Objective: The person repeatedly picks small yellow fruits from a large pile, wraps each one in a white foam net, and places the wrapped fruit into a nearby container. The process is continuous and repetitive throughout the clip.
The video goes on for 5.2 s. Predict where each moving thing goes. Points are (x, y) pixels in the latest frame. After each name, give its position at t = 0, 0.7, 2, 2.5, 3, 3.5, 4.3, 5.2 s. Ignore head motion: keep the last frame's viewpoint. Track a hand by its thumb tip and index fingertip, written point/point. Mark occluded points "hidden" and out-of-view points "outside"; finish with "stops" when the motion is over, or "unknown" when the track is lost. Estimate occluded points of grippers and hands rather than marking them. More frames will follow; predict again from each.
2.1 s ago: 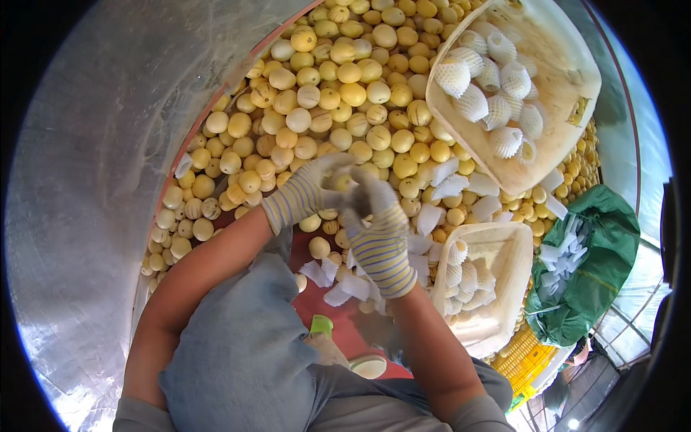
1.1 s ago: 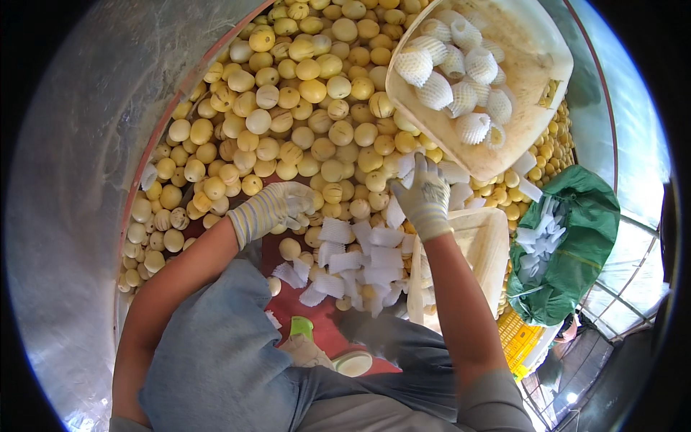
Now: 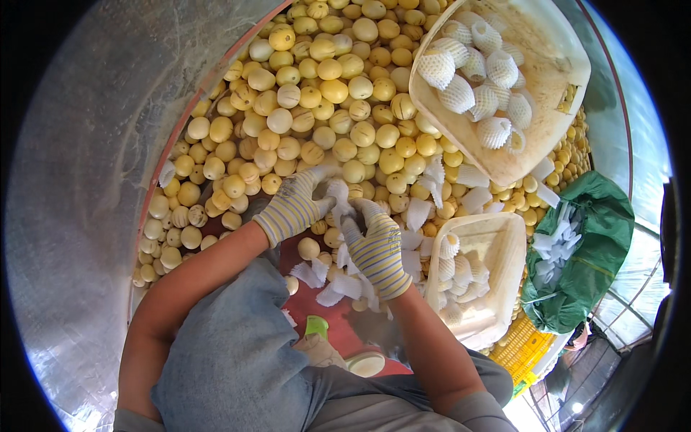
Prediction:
white foam net: (338, 198) (333, 189) (308, 198) (348, 185) (317, 183) hidden hidden hidden
small yellow fruit: hidden hidden (332, 178) (332, 182) (317, 175) hidden hidden hidden
white foam net: (418, 214) (418, 214) (418, 214) (418, 214) (418, 214) (418, 214) (374, 208) (329, 199)
left hand: (337, 201)/(339, 171) (329, 197)/(333, 169) (325, 172)/(332, 167) (320, 180)/(340, 148) (333, 196)/(328, 164) (342, 200)/(340, 188) (356, 202)/(355, 174) (334, 205)/(335, 176)
right hand: (349, 215)/(352, 201) (350, 195)/(352, 182) (334, 191)/(346, 164) (370, 192)/(340, 164) (329, 208)/(336, 172) (443, 273)/(446, 255) (383, 210)/(385, 193) (342, 206)/(341, 193)

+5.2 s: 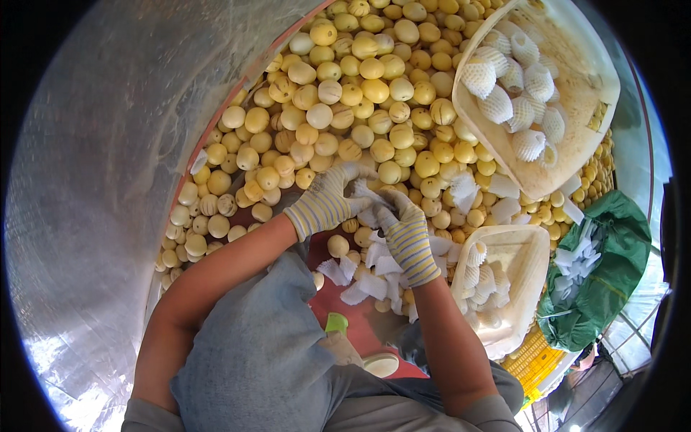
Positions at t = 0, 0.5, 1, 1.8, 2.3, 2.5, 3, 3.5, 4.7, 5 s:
white foam net: (366, 199) (340, 192) (323, 215) (385, 196) (348, 183) (362, 224) hidden hidden hidden hidden
small yellow fruit: hidden hidden (325, 144) (359, 192) (341, 180) (358, 223) hidden hidden hidden hidden
white foam net: hidden hidden hidden hidden hidden hidden (432, 244) (436, 227) (324, 174) (311, 146)
left hand: (369, 205)/(371, 176) (345, 199)/(353, 174) (325, 199)/(325, 194) (351, 193)/(368, 157) (360, 197)/(349, 164) (370, 226)/(368, 196) (356, 209)/(355, 203) (367, 215)/(370, 204) (320, 172)/(319, 149) (304, 146)/(298, 122)
right hand: (377, 207)/(377, 194) (360, 201)/(358, 181) (320, 155)/(335, 132) (391, 206)/(368, 172) (357, 212)/(368, 173) (357, 235)/(359, 201) (465, 274)/(468, 252) (449, 223)/(456, 213) (335, 192)/(344, 182) (323, 205)/(322, 188)

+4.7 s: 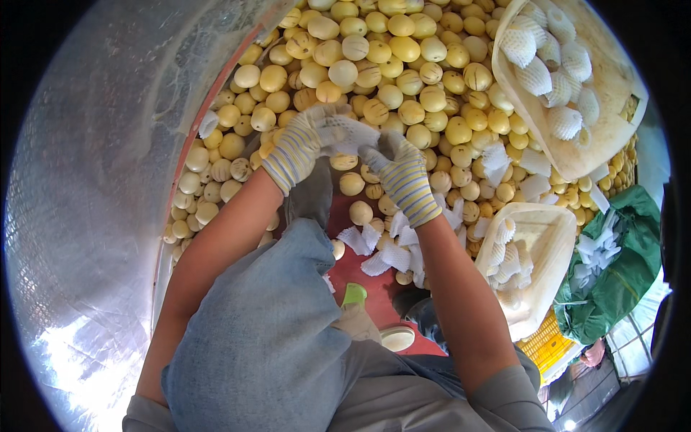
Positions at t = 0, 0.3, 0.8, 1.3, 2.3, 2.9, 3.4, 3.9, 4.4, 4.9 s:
white foam net: (351, 135) (337, 104) (357, 126) (406, 145) (365, 156) hidden hidden hidden hidden hidden
small yellow striped fruit: hidden (342, 160) (382, 140) (380, 147) (362, 155) hidden hidden hidden hidden hidden
white foam net: hidden hidden hidden hidden hidden (442, 225) (413, 202) (408, 188) (386, 186) (369, 174)
left hand: (348, 131)/(346, 108) (329, 104)/(323, 79) (362, 132)/(359, 100) (380, 139)/(389, 111) (363, 160)/(359, 132) (383, 169)/(373, 171) (385, 170)/(379, 170) (410, 183)/(414, 158) (392, 197)/(402, 170) (373, 167)/(370, 154)
right hand: (362, 155)/(371, 145) (347, 169)/(346, 151) (395, 146)/(380, 137) (417, 156)/(416, 137) (390, 180)/(404, 141) (486, 270)/(494, 258) (418, 213)/(424, 192) (414, 188)/(406, 175) (404, 175)/(380, 172) (408, 166)/(435, 143)

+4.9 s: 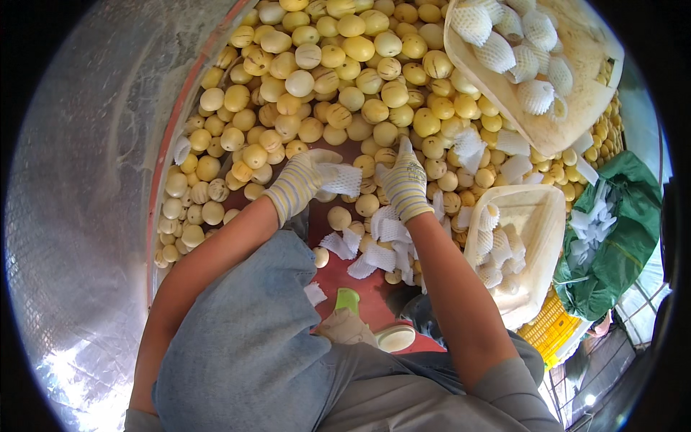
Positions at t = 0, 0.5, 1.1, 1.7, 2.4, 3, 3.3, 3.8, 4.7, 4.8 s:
white foam net: (340, 179) (342, 186) (365, 172) (372, 208) hidden hidden hidden hidden hidden hidden
small yellow fruit: (385, 159) (355, 170) (360, 185) (370, 209) hidden hidden hidden hidden hidden hidden
white foam net: hidden hidden hidden hidden (421, 207) (372, 184) (352, 184) (325, 159) (377, 170) (376, 168)
small yellow striped fruit: hidden hidden hidden hidden hidden hidden hidden (328, 111) (356, 155) (357, 156)
left hand: (341, 172)/(339, 159) (353, 163)/(360, 147) (367, 193)/(369, 148) (368, 206)/(376, 180) (358, 194)/(359, 184) (369, 179)/(366, 151) (351, 176)/(343, 159) (314, 154)/(308, 136) (343, 154)/(358, 126) (348, 158)/(360, 128)
right hand: (379, 165)/(405, 139) (356, 189)/(380, 148) (377, 192)/(380, 164) (375, 229)/(375, 189) (429, 223)/(422, 204) (367, 199)/(374, 175) (358, 200)/(363, 173) (345, 134)/(329, 105) (388, 171)/(366, 145) (391, 171)/(369, 142)

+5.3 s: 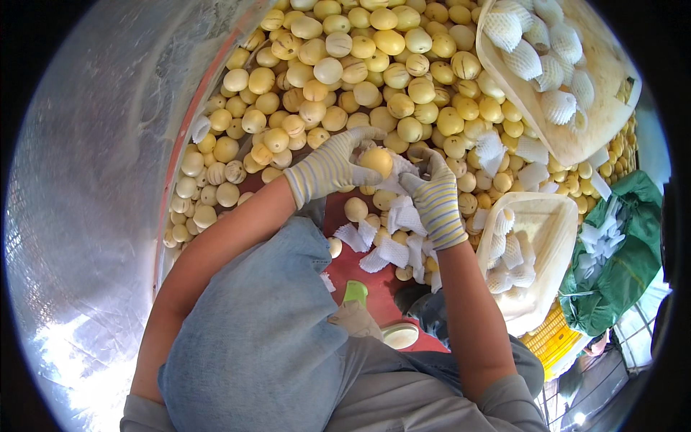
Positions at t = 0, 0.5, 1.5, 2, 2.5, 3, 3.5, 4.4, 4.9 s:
white foam net: (397, 174) (373, 184) hidden hidden hidden hidden hidden hidden hidden
small yellow striped fruit: (376, 163) (371, 182) hidden hidden hidden hidden hidden hidden hidden
white foam net: hidden hidden (402, 185) (389, 158) (383, 167) (372, 154) (365, 152) (389, 157) (406, 158)
small yellow fruit: hidden hidden hidden hidden hidden hidden (401, 189) (378, 163) (380, 156)
left hand: (381, 178)/(383, 137) (385, 189)/(382, 170) (383, 179)/(388, 160) (380, 150)/(377, 128) (382, 163)/(386, 137) (369, 148)/(366, 127) (360, 143)/(356, 127) (388, 174)/(387, 139) (373, 150)/(387, 127)
right hand: (398, 172)/(405, 149) (368, 202)/(366, 164) (409, 192)/(411, 178) (388, 168)/(394, 151) (394, 178)/(399, 162) (400, 232)/(400, 218) (380, 217)/(391, 194) (403, 169)/(383, 187) (410, 167)/(393, 141)

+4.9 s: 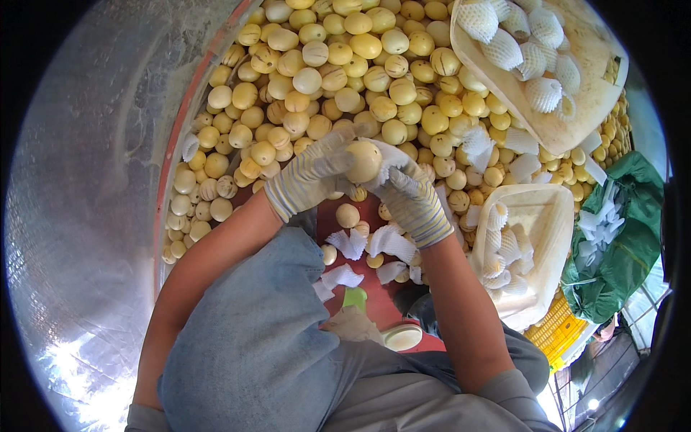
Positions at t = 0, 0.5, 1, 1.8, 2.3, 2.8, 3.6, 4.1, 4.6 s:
white foam net: (389, 162) (353, 164) (347, 171) hidden hidden hidden hidden hidden hidden
small yellow fruit: (363, 162) (347, 163) (341, 166) hidden hidden hidden hidden hidden hidden
white foam net: hidden (443, 230) (443, 230) (414, 227) (383, 180) (366, 168) (376, 169) (371, 160) (396, 163)
small yellow fruit: hidden hidden hidden hidden hidden hidden (391, 184) (375, 169) (374, 161)
left hand: (353, 158)/(368, 132) (364, 178)/(355, 148) (355, 174)/(336, 150) (364, 184)/(365, 178) (381, 175)/(382, 152) (364, 159)/(362, 136) (373, 185)/(384, 145) (374, 185)/(377, 139) (368, 166)/(374, 126)
right hand: (393, 171)/(376, 146) (370, 183)/(370, 149) (356, 185)/(373, 143) (421, 239)/(428, 224) (388, 183)/(393, 172) (392, 176)/(391, 167) (407, 176)/(387, 189) (379, 165)/(380, 169) (417, 166)/(400, 153)

